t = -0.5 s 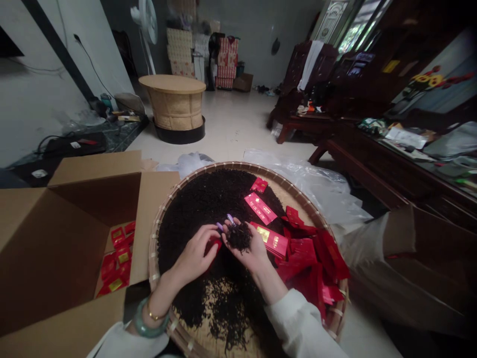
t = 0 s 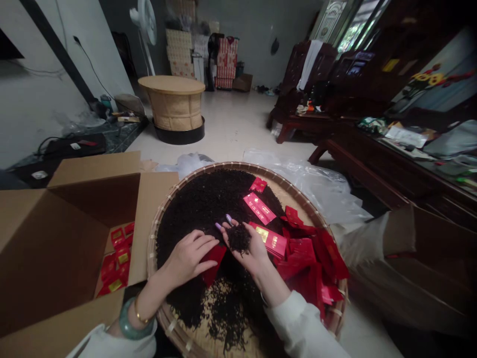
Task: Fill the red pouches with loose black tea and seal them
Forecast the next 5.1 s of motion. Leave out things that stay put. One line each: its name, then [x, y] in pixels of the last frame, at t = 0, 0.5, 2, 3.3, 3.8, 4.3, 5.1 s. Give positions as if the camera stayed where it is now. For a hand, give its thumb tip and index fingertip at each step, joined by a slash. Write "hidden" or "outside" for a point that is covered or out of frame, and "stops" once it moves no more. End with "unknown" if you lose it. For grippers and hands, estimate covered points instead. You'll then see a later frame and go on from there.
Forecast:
red pouch with gold label: [214, 263] [218, 245] hidden hidden hidden hidden [210, 267]
handful of loose black tea: [238, 238] [243, 229] [224, 229] hidden hidden hidden hidden
left hand: [216, 261]/[221, 246] [210, 243]/[215, 245] [216, 240]/[219, 242] [206, 242]/[212, 243] [211, 243]/[214, 246] [210, 240]/[214, 242] [219, 249]/[221, 254]
right hand: [240, 223]/[234, 222] [244, 214]/[241, 215] [237, 228]/[227, 229] [228, 244]/[225, 237] [221, 237]/[216, 229] [224, 229]/[224, 229] [213, 258]/[211, 250]

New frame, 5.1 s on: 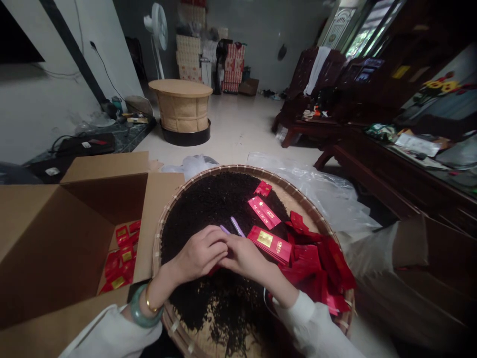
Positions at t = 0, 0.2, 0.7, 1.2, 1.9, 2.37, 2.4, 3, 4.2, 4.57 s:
red pouch with gold label: [215, 268] [217, 272] [223, 283] [225, 241] [224, 253] [229, 246] [229, 246] [227, 243] [221, 253] [222, 257]
left hand: [224, 250]/[226, 256] [222, 251]/[219, 258] [221, 281]/[209, 280] [229, 256]/[221, 216] [219, 235]/[239, 248] [235, 243]/[238, 234] [234, 243]/[238, 233] [229, 232]/[230, 227] [225, 232]/[222, 232] [227, 234]/[226, 234]
right hand: [217, 260]/[215, 251] [219, 265]/[229, 262] [224, 281]/[227, 273] [231, 236]/[235, 240] [227, 241]/[234, 252] [232, 227]/[230, 222] [233, 227]/[232, 218] [232, 229]/[233, 229] [234, 234]/[235, 232] [230, 235]/[232, 237]

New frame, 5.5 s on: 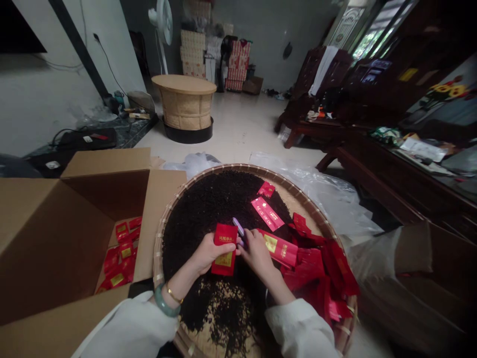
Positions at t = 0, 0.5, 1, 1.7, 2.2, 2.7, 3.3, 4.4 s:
red pouch with gold label: [224, 250] [224, 263] [223, 263] [223, 263] [226, 257] [225, 257] [224, 261] [222, 264]
left hand: [238, 246]/[237, 236] [241, 254]/[239, 244] [241, 252]/[238, 244] [229, 229]/[232, 229] [241, 261]/[240, 252] [240, 255]/[237, 244] [228, 229]/[231, 226] [228, 229]/[230, 229]
right hand: [241, 245]/[241, 231] [242, 245]/[240, 232] [238, 242]/[234, 238] [236, 242]/[233, 241] [239, 239]/[235, 235] [241, 240]/[239, 230] [235, 242]/[232, 238] [233, 243]/[231, 241]

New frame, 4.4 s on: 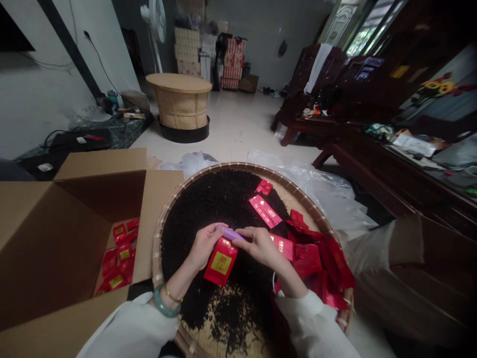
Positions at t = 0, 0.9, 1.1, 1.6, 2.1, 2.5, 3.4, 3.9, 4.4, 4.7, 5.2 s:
red pouch with gold label: [221, 263] [220, 253] [223, 255] [221, 258] [222, 257] [227, 246] [101, 242] stops
red pouch with gold label: [265, 211] [265, 211] [265, 211] [265, 211] [265, 211] [265, 211] [264, 209] [230, 234] [231, 245] [224, 256] [228, 246]
purple heat sealer: [233, 235] [243, 244] [246, 250] stops
left hand: [226, 228]/[228, 228] [226, 229]/[223, 232] [227, 230]/[226, 234] [227, 231]/[223, 235] [226, 227]/[223, 233] [223, 224]/[228, 228] [224, 228]/[228, 230] [224, 236]/[234, 232] [233, 239]/[233, 247] [229, 230]/[238, 246] [233, 236]/[241, 240]
right hand: [232, 241]/[229, 239] [240, 234]/[240, 230] [230, 232]/[231, 238] [229, 236]/[229, 239] [237, 236]/[238, 242] [244, 230]/[246, 237] [272, 218]/[272, 211] [240, 229]/[238, 216] [236, 231]/[235, 226] [236, 234]/[233, 237] [231, 242]/[231, 244]

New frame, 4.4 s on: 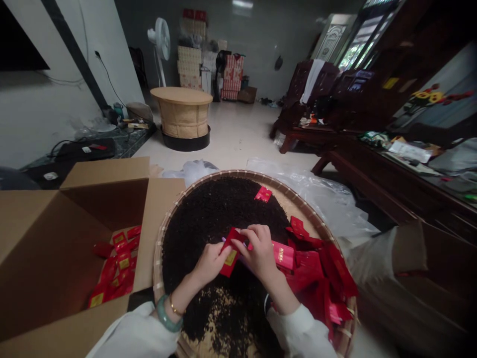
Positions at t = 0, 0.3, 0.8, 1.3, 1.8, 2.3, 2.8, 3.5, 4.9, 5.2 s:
red pouch with gold label: [232, 253] [225, 264] [228, 253] [236, 268] [226, 281] [219, 266] [214, 267] [210, 261] [222, 269] hidden
purple heat sealer: [245, 256] [245, 256] [245, 256] [245, 256] [245, 256] [245, 256] [255, 229] [268, 225] stops
left hand: [234, 246]/[233, 255] [229, 237]/[238, 253] [233, 242]/[241, 247] [241, 258]/[251, 258] [243, 265]/[250, 252] [229, 242]/[237, 236] [220, 236]/[225, 239] [216, 239]/[215, 244] [226, 260]/[227, 261] [235, 260]/[236, 262]
right hand: [236, 237]/[236, 233] [236, 240]/[233, 244] [231, 249]/[232, 251] [229, 276]/[232, 285] [235, 272]/[243, 288] [254, 230]/[249, 242] [259, 239]/[259, 219] [221, 283]/[219, 259] [250, 226]/[242, 230] [259, 219]/[251, 220]

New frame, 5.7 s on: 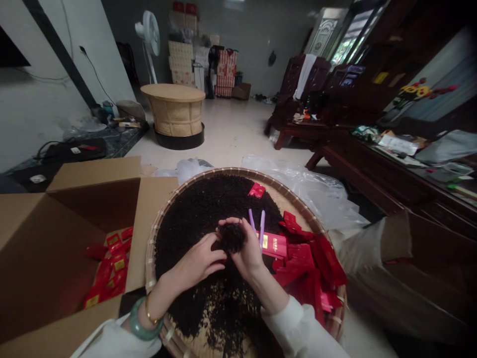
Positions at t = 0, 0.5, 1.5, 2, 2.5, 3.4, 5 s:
red pouch with gold label: hidden hidden [219, 250] [227, 242] [229, 240] [225, 253] [214, 258]
handful of loose black tea: [232, 238] [222, 242] hidden hidden hidden hidden hidden
left hand: [223, 264]/[226, 264] [220, 261]/[222, 261] [218, 231]/[231, 247] [228, 266]/[228, 256] [230, 258]/[226, 253] [230, 260]/[230, 251] [224, 252]/[229, 247]
right hand: [242, 218]/[230, 221] [230, 231]/[218, 234] [219, 240]/[225, 245] [233, 223]/[238, 233] [237, 222]/[243, 233] [228, 244]/[225, 245] [221, 237]/[221, 237]

